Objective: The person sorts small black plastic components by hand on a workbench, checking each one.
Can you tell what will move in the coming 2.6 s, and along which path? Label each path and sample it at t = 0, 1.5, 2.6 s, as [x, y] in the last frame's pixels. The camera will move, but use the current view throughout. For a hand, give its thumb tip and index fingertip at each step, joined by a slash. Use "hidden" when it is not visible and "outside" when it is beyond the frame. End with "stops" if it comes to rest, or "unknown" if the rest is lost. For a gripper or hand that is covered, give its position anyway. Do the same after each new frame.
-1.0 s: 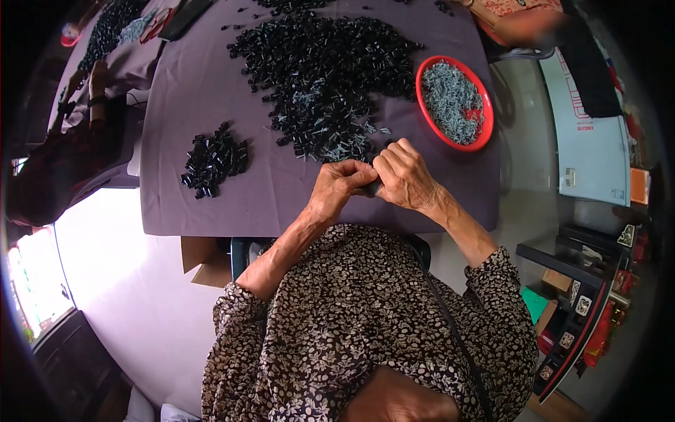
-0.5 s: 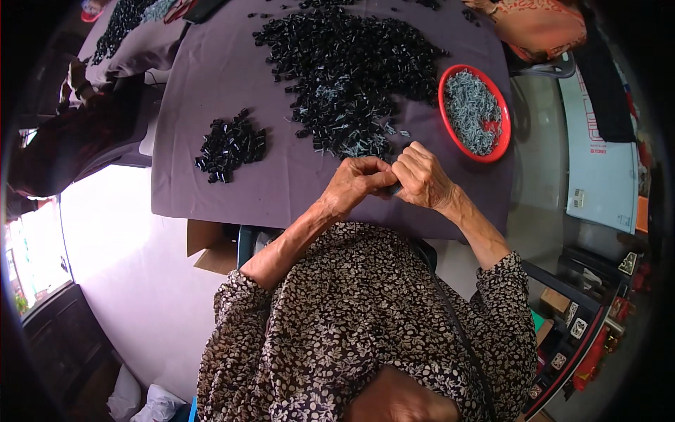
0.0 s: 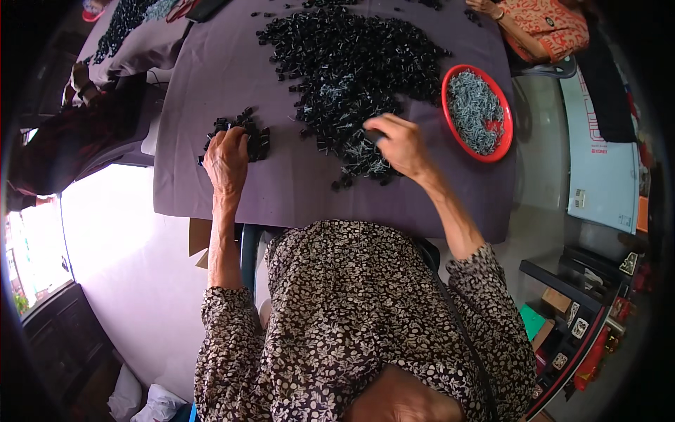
small dark gray block tool: [373, 135] [401, 143] [405, 129]
left hand: [243, 136]/[240, 130] [300, 112]/[300, 107] [375, 115]/[383, 111]
right hand: [386, 134]/[370, 124] [403, 145]/[390, 134] [409, 128]/[398, 106]

